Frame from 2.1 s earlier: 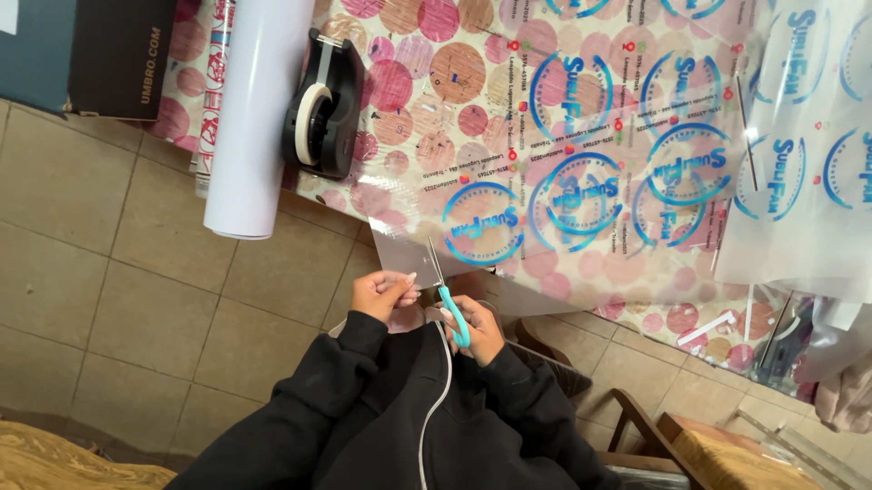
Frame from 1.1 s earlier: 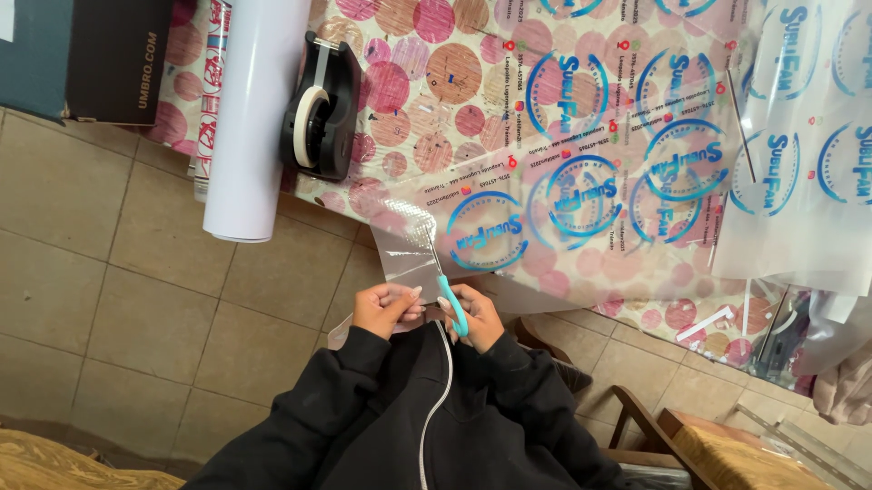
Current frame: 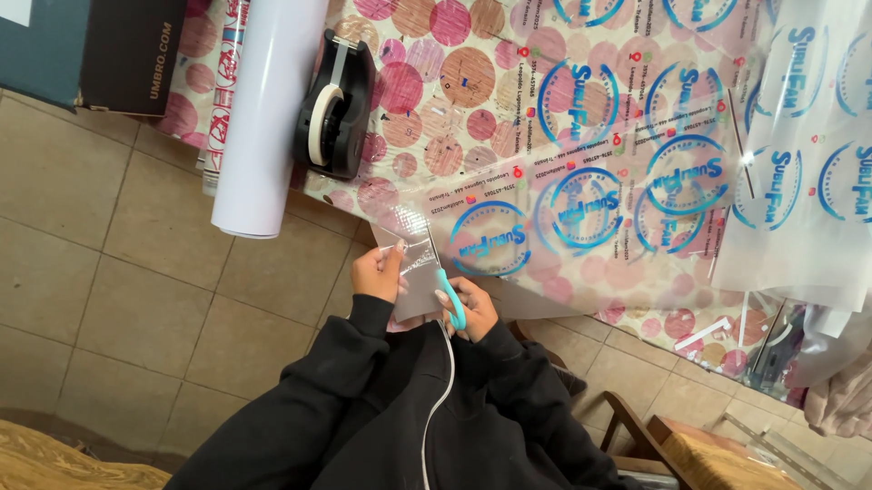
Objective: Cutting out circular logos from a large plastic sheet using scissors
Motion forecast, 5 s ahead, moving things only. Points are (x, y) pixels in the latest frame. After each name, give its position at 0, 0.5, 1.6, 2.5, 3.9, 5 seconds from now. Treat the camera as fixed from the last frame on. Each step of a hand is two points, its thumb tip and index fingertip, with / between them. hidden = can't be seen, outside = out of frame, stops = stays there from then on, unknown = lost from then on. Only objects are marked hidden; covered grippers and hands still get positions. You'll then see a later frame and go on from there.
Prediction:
turquoise-handled scissors: (444, 278) (441, 275) (439, 261) (434, 251) (506, 283) (531, 291)
clear logo strip with black edge line: (564, 218) (565, 221) (567, 222) (588, 215) (586, 216) (600, 207)
blank clear plastic offcut: hidden hidden hidden (407, 276) (449, 115) hidden
left hand: (401, 246)/(405, 257) (399, 251)/(405, 265) (400, 256)/(405, 272) (399, 264)/(404, 278) (437, 136)/(426, 139) (458, 258)/(448, 267)
right hand: (439, 294)/(438, 291) (434, 294)/(436, 287) (430, 274)/(434, 270) (424, 263)/(429, 261) (490, 296)/(497, 284) (516, 301)/(518, 294)

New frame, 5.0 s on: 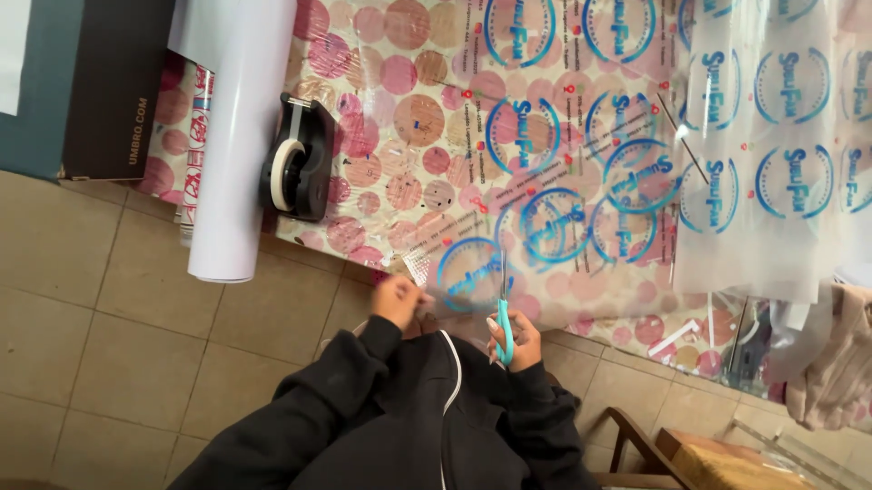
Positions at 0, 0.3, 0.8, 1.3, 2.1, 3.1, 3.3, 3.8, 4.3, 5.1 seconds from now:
turquoise-handled scissors: (503, 312) (504, 319) (467, 329) (461, 318) (444, 305) (442, 306) (443, 301) (442, 295) (443, 288) (439, 277)
clear logo strip with black edge line: (556, 227) (555, 221) (481, 224) (479, 222) (475, 225) (474, 224) (476, 228) (476, 230) (479, 237) (479, 239)
left hand: (434, 286)/(425, 295) (454, 273)/(434, 279) (336, 246)/(312, 245) (410, 275)/(412, 283) (405, 276)/(408, 285) (405, 276)/(409, 284) (407, 279)/(411, 285) (408, 282)/(412, 287) (411, 289)/(413, 294) (410, 292)/(412, 298)
right hand: (489, 323)/(492, 316) (490, 330)/(491, 325) (454, 341)/(458, 334) (455, 330)/(455, 329) (432, 317)/(435, 315) (428, 319)/(433, 318) (427, 316)/(433, 316) (428, 312)/(434, 312) (427, 304)/(433, 304) (423, 292)/(433, 296)

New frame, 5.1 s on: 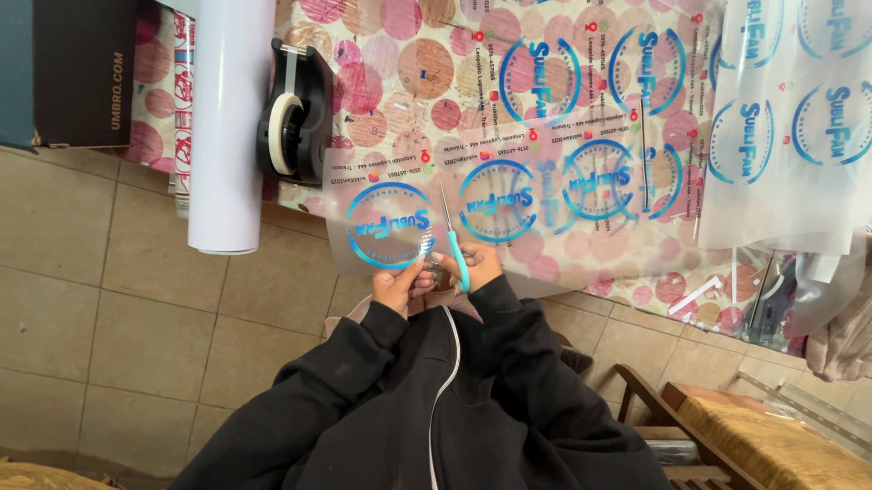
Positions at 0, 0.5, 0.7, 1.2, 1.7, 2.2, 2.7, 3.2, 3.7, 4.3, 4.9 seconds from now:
turquoise-handled scissors: (454, 242) (455, 231) (454, 232) (456, 217) (456, 205) (457, 209) (515, 233) (619, 188) (613, 222) (553, 235) (484, 289)
clear logo strip with black edge line: (496, 200) (500, 205) (501, 207) (504, 211) (507, 212) (562, 200) (562, 200) (562, 200) (562, 200) (565, 201) (461, 174)
clear square with blue logo: hidden hidden hidden hidden hidden (397, 229) (453, 211) (524, 68) (535, 55) stops
left hand: (423, 259)/(425, 265) (427, 266)/(429, 272) (427, 265)/(428, 272) (432, 269)/(433, 277) (434, 272)/(436, 279) (432, 275)/(435, 281) (456, 274)/(449, 269) (467, 84)/(456, 100) (440, 131)/(416, 107) (475, 227)/(460, 228) (364, 231)/(351, 238)
right hand: (437, 258)/(448, 262) (437, 242)/(449, 252) (435, 244)/(447, 253) (440, 227)/(453, 237) (437, 218)/(452, 229) (439, 226)/(447, 229) (499, 250)/(506, 233) (591, 205)/(601, 193) (588, 230)/(598, 222) (535, 250)/(556, 248) (468, 300)/(468, 298)

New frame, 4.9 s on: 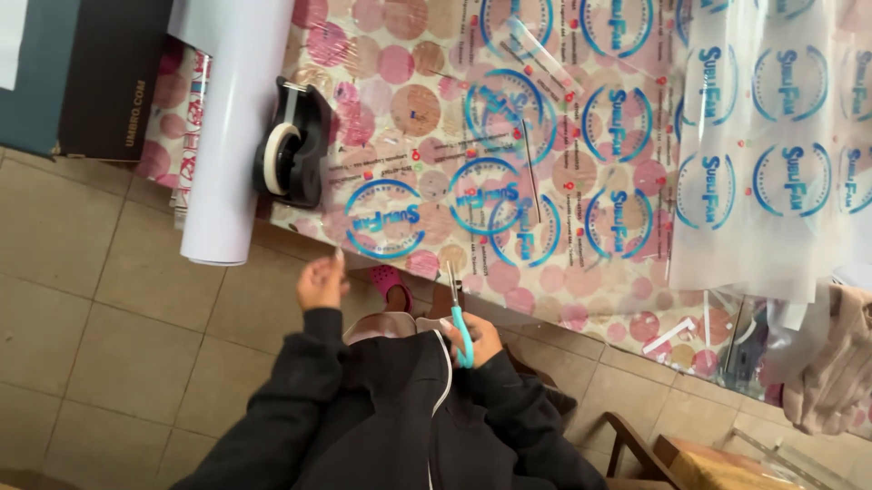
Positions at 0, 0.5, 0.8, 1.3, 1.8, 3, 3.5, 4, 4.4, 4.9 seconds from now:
turquoise-handled scissors: (458, 316) (458, 289) (450, 289) (442, 283) (441, 278) (440, 274) (442, 268) (443, 263) (443, 261) (447, 256)
clear logo strip with black edge line: (436, 203) (427, 199) (425, 200) (435, 196) (436, 202) (437, 214) (438, 222) (438, 228) (439, 231) (442, 241)
left hand: (346, 255)/(335, 261) (363, 245)/(362, 254) (349, 236)/(341, 244) (411, 241)/(411, 246) (408, 247)/(408, 252) (407, 258)/(406, 265) (410, 264)/(409, 271) (409, 269)/(408, 277) (408, 273)/(409, 281) (407, 286)/(406, 293)
right hand: (441, 326)/(442, 324) (444, 298)/(444, 309) (436, 296)/(436, 308) (425, 291)/(431, 302) (422, 287)/(430, 302) (421, 286)/(430, 295) (420, 275)/(428, 287) (422, 273)/(430, 283) (424, 274)/(430, 278) (434, 271)/(435, 276)

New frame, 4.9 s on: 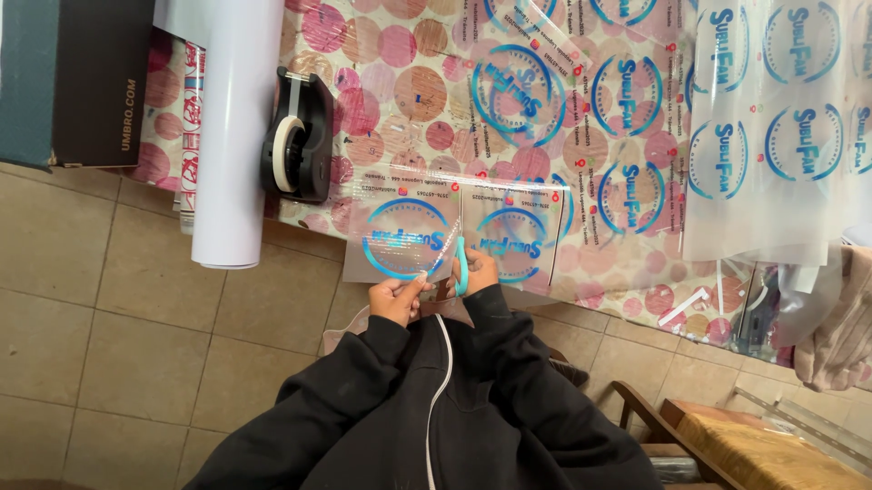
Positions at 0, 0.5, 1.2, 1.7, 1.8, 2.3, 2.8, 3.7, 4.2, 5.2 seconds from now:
turquoise-handled scissors: (461, 245) (463, 239) (461, 234) (499, 229) (517, 230) (560, 170) (618, 166) (524, 232) (476, 304) (457, 310)
clear logo strip with black edge line: (458, 231) (459, 239) (514, 244) (514, 244) (514, 244) (514, 244) (514, 244) (440, 229) (408, 216) (402, 216)
clear square with blue logo: hidden hidden (402, 239) (403, 247) (421, 231) (519, 80) (501, 88) (507, 83) stops
left hand: (424, 278)/(423, 285) (426, 284)/(427, 291) (423, 287)/(421, 293) (400, 296)/(390, 300) (389, 296)/(389, 287) (445, 154)/(445, 159) (479, 139)/(475, 148) (398, 238)/(388, 233) (423, 281)/(420, 285) (424, 253)/(436, 268)
right hand: (448, 260)/(449, 266) (453, 251)/(453, 257) (444, 251)/(448, 241) (475, 233)/(481, 238) (482, 236)/(499, 229) (517, 180)/(536, 164) (584, 148)/(611, 155) (494, 252)/(523, 233) (467, 317)/(472, 306) (456, 322)/(455, 320)

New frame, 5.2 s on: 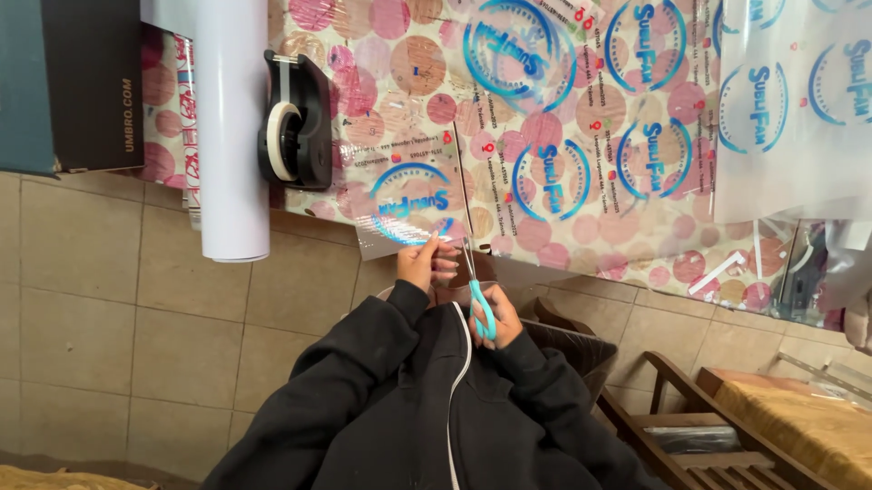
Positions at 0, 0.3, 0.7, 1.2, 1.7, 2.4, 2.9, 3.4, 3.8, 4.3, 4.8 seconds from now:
turquoise-handled scissors: (476, 290) (478, 274) (477, 271) (476, 268) (474, 269) (476, 264) (479, 259) (481, 253) (480, 251) (488, 242) (491, 242)
clear logo strip with black edge line: (409, 196) (414, 195) (415, 194) (416, 196) (416, 195) (422, 206) (423, 209) (428, 212) (427, 212) (435, 220) (439, 224)
left hand: (438, 233)/(451, 248) (435, 238)/(448, 256) (437, 238)/(449, 255) (438, 241)/(449, 257) (438, 240)/(449, 257) (441, 252)/(450, 270) (440, 256)/(450, 273) (443, 260)/(451, 278) (443, 260)/(452, 278) (448, 270)/(456, 288) (449, 273)/(456, 292)
right hand: (475, 302)/(475, 300) (475, 283)/(474, 283) (473, 281)/(474, 282) (470, 280)/(472, 281) (467, 282)/(472, 281) (470, 275)/(471, 278) (473, 270)/(475, 275) (473, 263)/(476, 268) (469, 264)/(478, 266) (480, 252)/(485, 256) (483, 251)/(489, 254)

